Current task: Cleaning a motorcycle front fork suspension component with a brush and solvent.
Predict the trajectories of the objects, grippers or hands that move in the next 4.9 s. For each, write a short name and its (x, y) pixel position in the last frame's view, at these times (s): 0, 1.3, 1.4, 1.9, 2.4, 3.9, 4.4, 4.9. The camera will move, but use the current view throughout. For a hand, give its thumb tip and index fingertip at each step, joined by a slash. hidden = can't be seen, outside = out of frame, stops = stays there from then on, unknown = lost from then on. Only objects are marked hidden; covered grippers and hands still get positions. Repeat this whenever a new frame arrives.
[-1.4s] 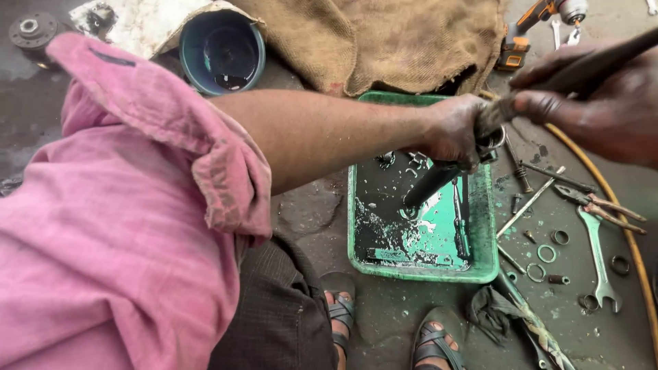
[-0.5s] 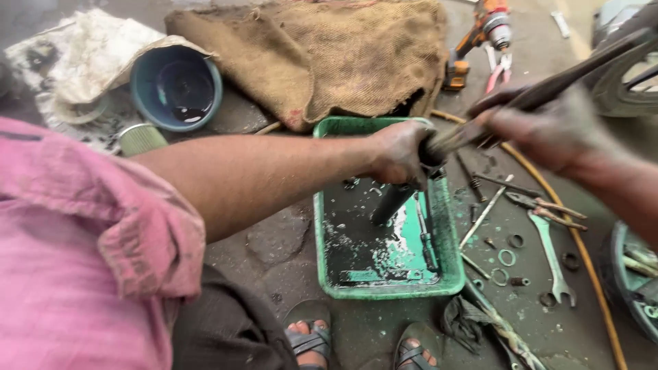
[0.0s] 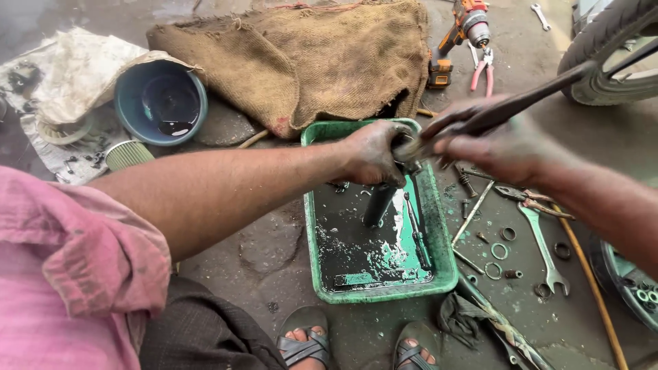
black motorcycle fork tube: (389, 185) (399, 181) (397, 185) (395, 174) (390, 180) (400, 175) (390, 186) (387, 187)
black-handled cleaning brush: (483, 120) (501, 161) (490, 169) (447, 183) (443, 183) (422, 242) (455, 192) (438, 222)
left hand: (404, 189)/(416, 157) (405, 183)/(419, 148) (403, 180)/(415, 147) (401, 124)/(397, 133) (390, 109)/(401, 135) (389, 139)/(400, 133) (376, 169)/(381, 154) (382, 152)/(380, 160)
right hand: (444, 140)/(432, 130) (479, 158)/(465, 148) (464, 159)/(454, 150) (443, 174)/(437, 161) (431, 175)/(422, 164) (413, 242)/(418, 228) (443, 195)/(441, 190) (432, 226)/(432, 215)

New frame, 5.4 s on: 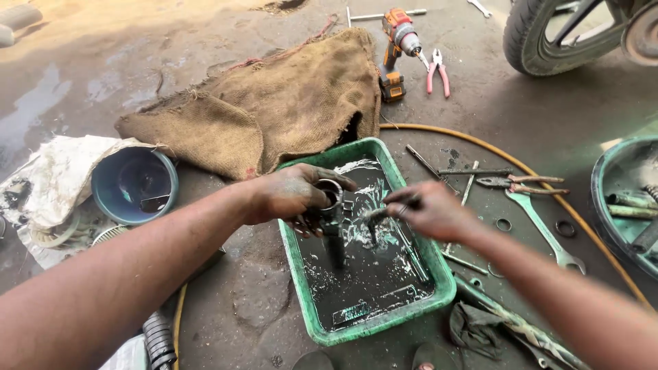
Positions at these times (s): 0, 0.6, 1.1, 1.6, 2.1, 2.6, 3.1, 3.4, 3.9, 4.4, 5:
black motorcycle fork tube: (331, 226) (327, 241) (332, 233) (323, 223) (328, 211) (322, 217) (328, 224) (327, 227) (331, 232) (329, 232) (333, 220)
black-handled cleaning brush: (392, 209) (360, 154) (375, 123) (394, 118) (380, 246) (384, 183) (408, 206) (376, 221) (381, 212) (367, 224) (380, 251)
left hand: (330, 206)/(356, 190) (350, 233)/(357, 217) (344, 247)/(357, 211) (330, 223)/(347, 192) (328, 196)/(336, 176) (326, 153)/(329, 174) (332, 173)/(329, 188) (330, 182)/(332, 172) (312, 198)/(331, 183) (322, 203)/(337, 189) (332, 174)/(340, 176)
right hand: (391, 212)/(386, 206) (334, 181)/(334, 171) (346, 172)/(341, 163) (357, 161)/(354, 147) (374, 251)/(373, 241) (363, 185)/(355, 176) (392, 197)/(381, 194) (347, 224)/(342, 217) (334, 229)/(332, 216) (334, 232)/(331, 221) (375, 250)/(373, 236)

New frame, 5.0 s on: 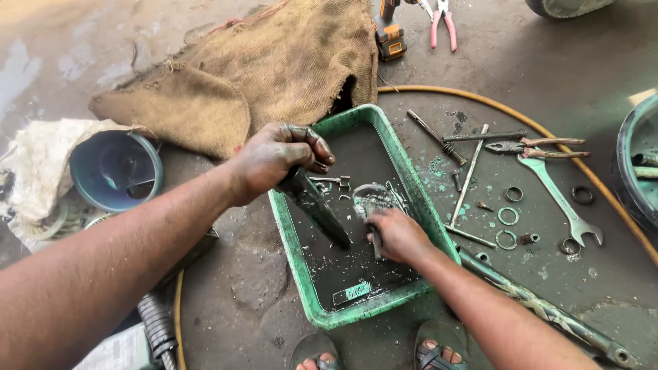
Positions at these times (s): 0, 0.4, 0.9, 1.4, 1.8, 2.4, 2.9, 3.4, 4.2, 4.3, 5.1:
black motorcycle fork tube: (315, 203) (322, 194) (322, 198) (326, 200) (323, 203) (301, 200) (309, 202) (314, 206) (323, 202) (325, 203) (298, 200)
black-handled cleaning brush: (373, 230) (410, 162) (366, 190) (382, 217) (416, 167) (346, 209) (369, 203) (344, 200) (371, 221) (370, 223) (348, 39)
left hand: (311, 153)/(321, 155) (302, 110)/(325, 143) (314, 121)/(315, 137) (326, 184)/(330, 155) (314, 159)/(294, 169) (271, 145)/(274, 170) (274, 133)/(282, 172) (287, 133)/(283, 162) (317, 168)/(298, 159) (316, 172)/(303, 163) (322, 197)/(323, 161)
right hand: (368, 229)/(366, 214) (374, 169)/(368, 160) (351, 186)/(346, 173) (375, 226)/(371, 215) (393, 172)/(382, 161) (332, 214)/(321, 202) (364, 213)/(361, 199) (339, 210)/(326, 195) (371, 223)/(364, 211) (368, 230)/(359, 219) (298, 134)/(301, 111)

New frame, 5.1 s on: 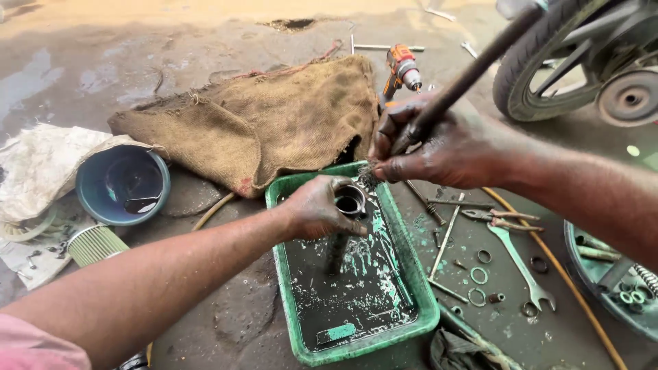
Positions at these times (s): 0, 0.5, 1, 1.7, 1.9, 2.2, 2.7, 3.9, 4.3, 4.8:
black motorcycle fork tube: (341, 234) (343, 246) (342, 242) (351, 241) (344, 244) (345, 247) (345, 240) (333, 228) (337, 223) (339, 223)
black-handled cleaning brush: (427, 121) (400, 141) (385, 175) (375, 188) (378, 176) (378, 184) (367, 198) (412, 206) (377, 262) (390, 226)
left hand: (365, 233)/(364, 204) (370, 243)/(368, 218) (364, 247)/(369, 215) (374, 242)/(374, 216) (372, 242)/(370, 218) (373, 244)/(376, 218) (371, 239)/(374, 212) (347, 224)/(350, 198) (355, 200)/(348, 184) (326, 163)/(338, 182)
right hand: (378, 180)/(379, 164) (358, 190)/(358, 179) (364, 216)/(359, 204) (358, 216)/(360, 195) (359, 197)/(359, 187) (364, 205)/(369, 195) (366, 208)/(364, 196) (446, 195)/(447, 210) (367, 267)/(367, 260) (375, 220)/(375, 210)

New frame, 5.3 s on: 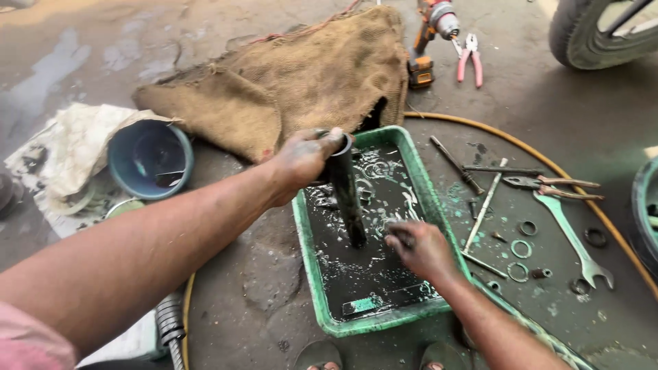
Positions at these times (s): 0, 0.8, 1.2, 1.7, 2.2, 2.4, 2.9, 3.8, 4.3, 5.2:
black motorcycle fork tube: (347, 194) (345, 189) (351, 190) (359, 198) (351, 189) (356, 194) (356, 197) (353, 192) (361, 191) (372, 184)
black-handled cleaning brush: (399, 234) (377, 207) (389, 248) (421, 186) (429, 170) (437, 199) (443, 193) (421, 219) (419, 240) (425, 247)
left hand: (338, 126)/(354, 144) (328, 125)/(333, 145) (334, 129)/(343, 159) (349, 154)/(354, 164) (344, 140)/(351, 168) (342, 145)/(346, 168) (332, 164)/(341, 179) (329, 162)/(341, 179) (326, 149)/(339, 170) (347, 148)/(348, 176)
right hand: (387, 239)/(388, 227) (358, 214)/(358, 194) (381, 258)/(379, 242) (388, 194)/(382, 177) (411, 164)/(403, 155) (416, 195)/(412, 186) (429, 196)/(422, 188) (410, 214)/(404, 212) (411, 237)/(408, 231) (416, 261)/(415, 245)

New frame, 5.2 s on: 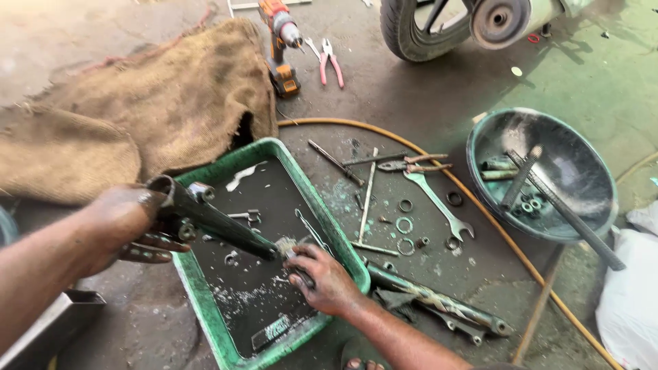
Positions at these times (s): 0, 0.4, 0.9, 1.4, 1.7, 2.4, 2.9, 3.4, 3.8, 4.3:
black motorcycle fork tube: (216, 222) (217, 232) (224, 236) (207, 235) (210, 231) (205, 231) (210, 232) (201, 228) (208, 226) (195, 231)
black-handled cleaning brush: (297, 265) (297, 276) (296, 250) (263, 236) (233, 229) (305, 242) (306, 248) (298, 254) (299, 241) (245, 210)
left hand: (175, 191)/(185, 221) (173, 204)/(189, 218) (182, 211)/(188, 211) (161, 205)/(178, 205) (164, 201)/(175, 205) (157, 201)/(170, 207) (161, 199)/(173, 209) (153, 191)/(170, 203) (155, 193)/(169, 206) (160, 194)/(176, 205)
right hand: (291, 282)/(287, 266) (296, 291)/(290, 278) (306, 249)/(299, 245) (277, 229)/(267, 221) (260, 221)/(248, 216) (302, 238)/(299, 236) (304, 242)/(303, 240) (298, 245)/(297, 244) (294, 245)/(291, 236) (260, 213)/(249, 205)

